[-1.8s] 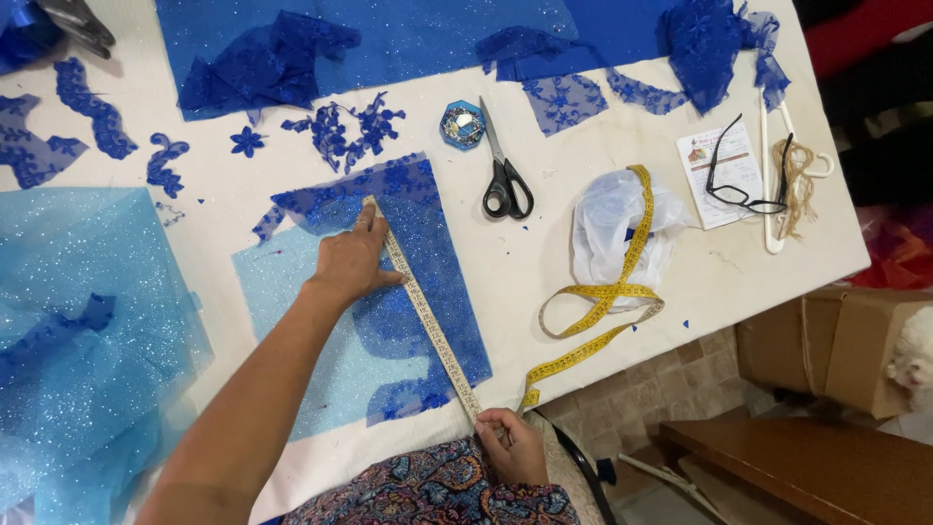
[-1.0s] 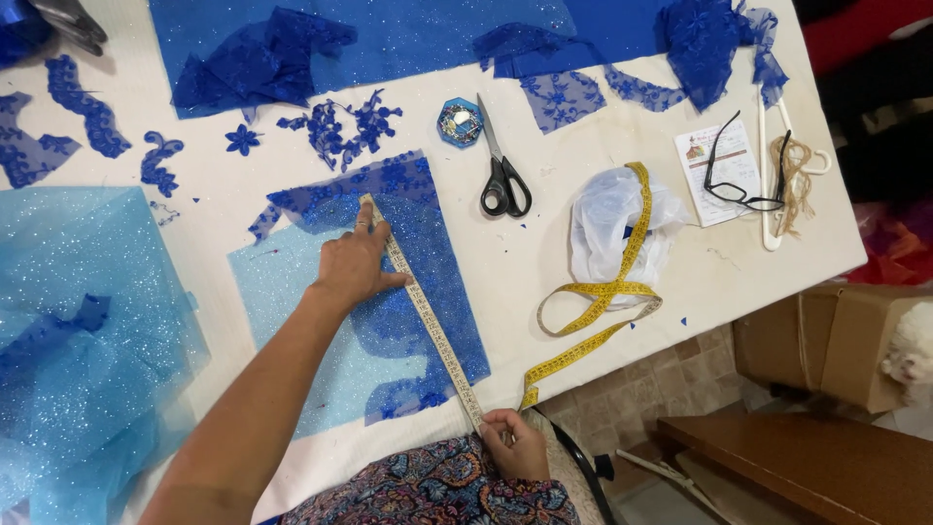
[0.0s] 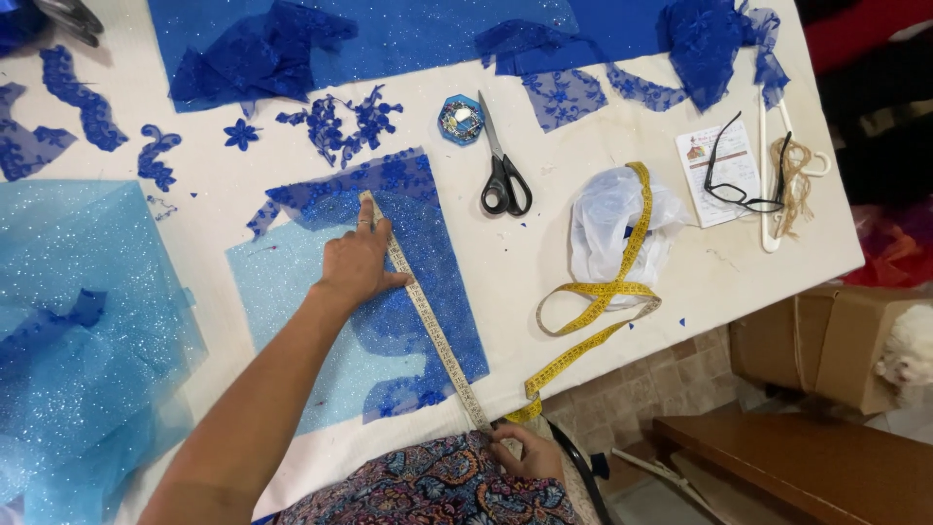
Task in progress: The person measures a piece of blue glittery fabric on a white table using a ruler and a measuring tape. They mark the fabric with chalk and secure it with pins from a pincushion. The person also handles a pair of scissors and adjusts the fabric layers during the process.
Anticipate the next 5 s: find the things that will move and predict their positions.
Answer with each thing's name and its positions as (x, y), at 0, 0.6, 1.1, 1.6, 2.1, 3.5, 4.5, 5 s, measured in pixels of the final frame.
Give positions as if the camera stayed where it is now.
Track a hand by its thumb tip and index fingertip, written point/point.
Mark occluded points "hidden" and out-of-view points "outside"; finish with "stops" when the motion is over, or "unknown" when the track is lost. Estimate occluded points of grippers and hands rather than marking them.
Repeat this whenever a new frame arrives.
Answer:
yellow and white measuring tape: (560, 363) (579, 342) (590, 311) (583, 309) (581, 309) (580, 306) (577, 315) (568, 323)
small white tailor's chalk: hidden (490, 345) (410, 212) (396, 206) (385, 198) hidden hidden hidden
left hand: (412, 283)/(383, 228) (416, 281)/(378, 220) (408, 272)/(373, 216) stops
right hand: (494, 445)/(494, 437) (496, 352)/(474, 331) (410, 215)/(404, 206) (394, 212)/(396, 199) (389, 202)/(389, 198) (389, 208)/(389, 209) (396, 222)/(394, 220) (410, 245)/(406, 242)

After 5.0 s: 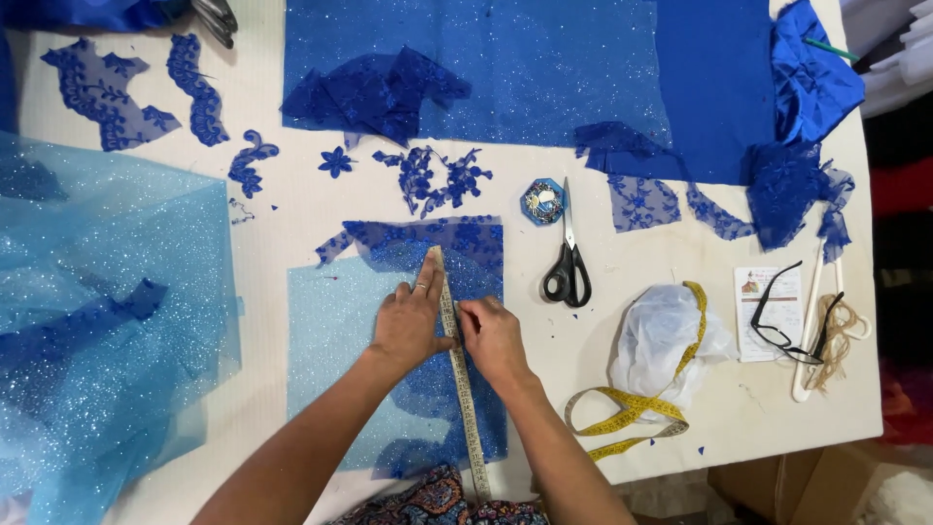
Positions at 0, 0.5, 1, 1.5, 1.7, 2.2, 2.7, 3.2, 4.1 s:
yellow and white measuring tape: (609, 449) (610, 449) (609, 449) (602, 452) (603, 453) (602, 454) (590, 462) stops
small white tailor's chalk: hidden hidden hidden (463, 319) (463, 324) (465, 337) (467, 349) (463, 346) (517, 450)
left hand: (454, 348)/(437, 273) (455, 350)/(437, 273) (451, 350)/(437, 273) (456, 348)/(438, 274) (455, 347)/(437, 273) (452, 346)/(436, 274) (456, 348)/(439, 274) (461, 350)/(440, 274) (460, 365)/(453, 331)
right hand: (461, 313)/(458, 309) (456, 298)/(453, 295) (455, 300)/(453, 298) (467, 328)/(465, 325) (460, 317)/(458, 312) (457, 316)/(455, 313) (469, 358)/(468, 354) (467, 356)/(467, 352) (520, 465)/(520, 452)

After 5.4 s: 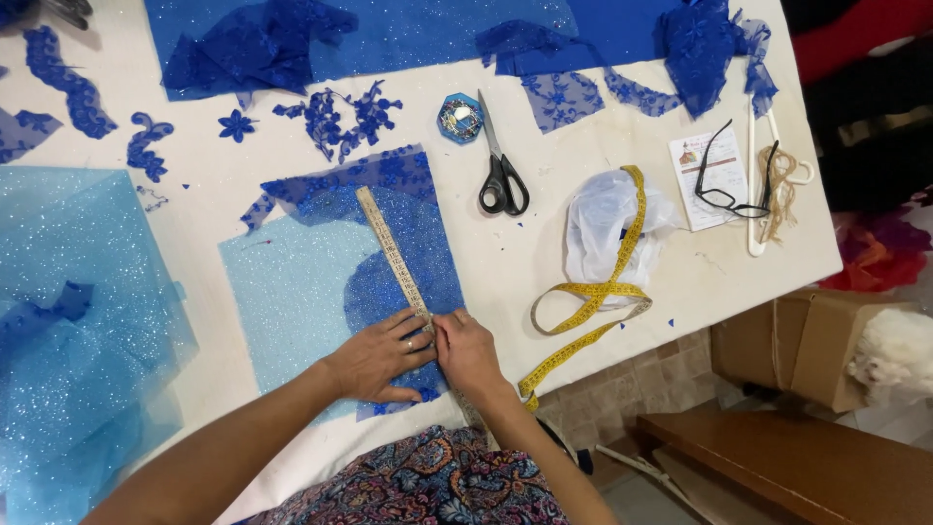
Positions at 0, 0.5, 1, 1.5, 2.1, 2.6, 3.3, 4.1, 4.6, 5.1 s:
yellow and white measuring tape: (554, 360) (553, 361) (552, 360) (551, 360) (552, 361) (549, 362) (553, 360) (604, 266) (596, 268) (596, 268)
small white tailor's chalk: hidden (458, 355) (461, 365) (465, 375) (457, 369) (478, 407) (479, 409) hidden hidden hidden
left hand: (424, 399)/(438, 352) (436, 423)/(455, 372) (435, 422)/(448, 371) (435, 422)/(451, 369) (438, 428)/(455, 373) (439, 423)/(452, 375) (425, 405)/(429, 380) (364, 438)/(372, 409) (369, 431)/(389, 405) (406, 415)/(405, 388)
right hand: (438, 328)/(435, 323) (462, 365)/(459, 356) (451, 355)/(448, 348) (470, 386)/(469, 374) (461, 379)/(459, 371) (481, 414)/(480, 405) (457, 412)/(474, 400) (689, 205)/(696, 215) (463, 380)/(467, 379) (581, 318)/(570, 313)

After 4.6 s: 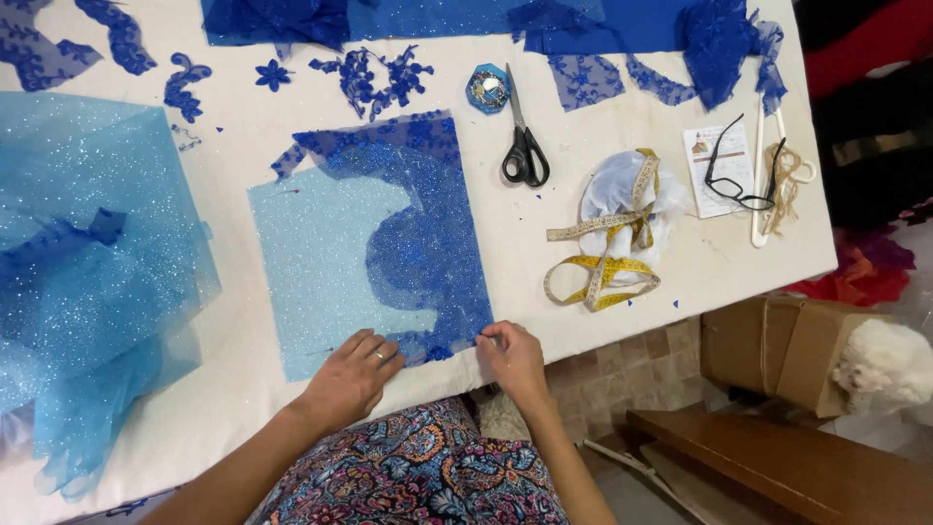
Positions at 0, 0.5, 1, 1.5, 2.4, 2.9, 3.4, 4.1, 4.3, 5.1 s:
yellow and white measuring tape: (609, 248) (609, 248) (586, 259) (607, 272) (582, 330) stops
left hand: (383, 384)/(404, 360) (421, 368)/(421, 344) (442, 347)/(434, 317) (557, 355)/(562, 327) (403, 181)/(403, 180) (397, 166)/(402, 169) (393, 163)/(397, 167) (396, 159)/(396, 166) (396, 157)/(393, 162) (430, 213)/(406, 162)
right hand: (479, 338)/(482, 338) (594, 288)/(583, 284) (595, 235)/(597, 223) (566, 341)/(564, 343) (488, 395)/(486, 398) (488, 382)/(481, 386) (483, 384)/(478, 390) stops

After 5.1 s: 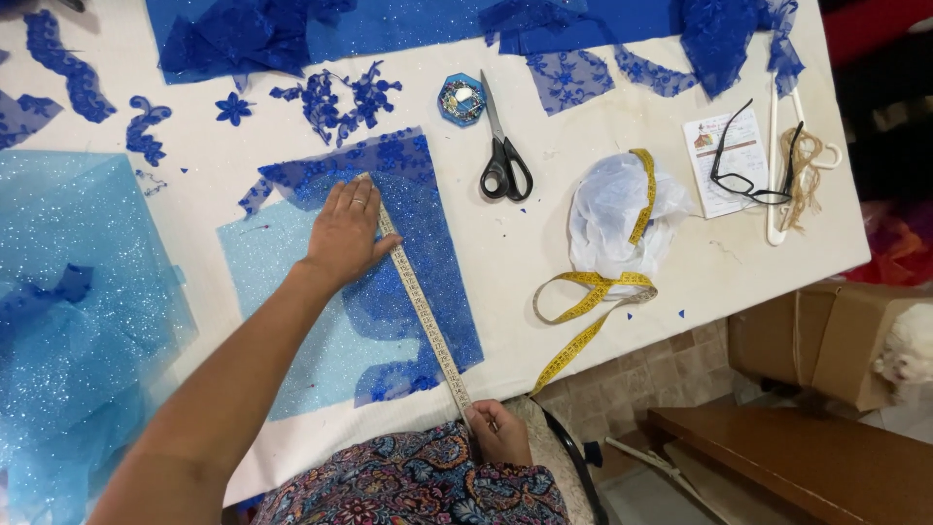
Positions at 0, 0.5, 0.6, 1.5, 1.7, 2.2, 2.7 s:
small white tailor's chalk: hidden hidden hidden hidden hidden (508, 381) (440, 278)
left hand: (404, 238)/(376, 185) (408, 276)/(374, 184) (408, 277)/(375, 184) (414, 280)/(379, 189) (415, 281)/(378, 188) (424, 319)/(388, 246) (437, 333)/(405, 271)
right hand: (469, 412)/(465, 417) (465, 418)/(465, 428) (464, 422)/(466, 438) (476, 423)/(483, 425) (508, 416)/(523, 431) (494, 390)/(494, 369) (435, 285)/(432, 274)

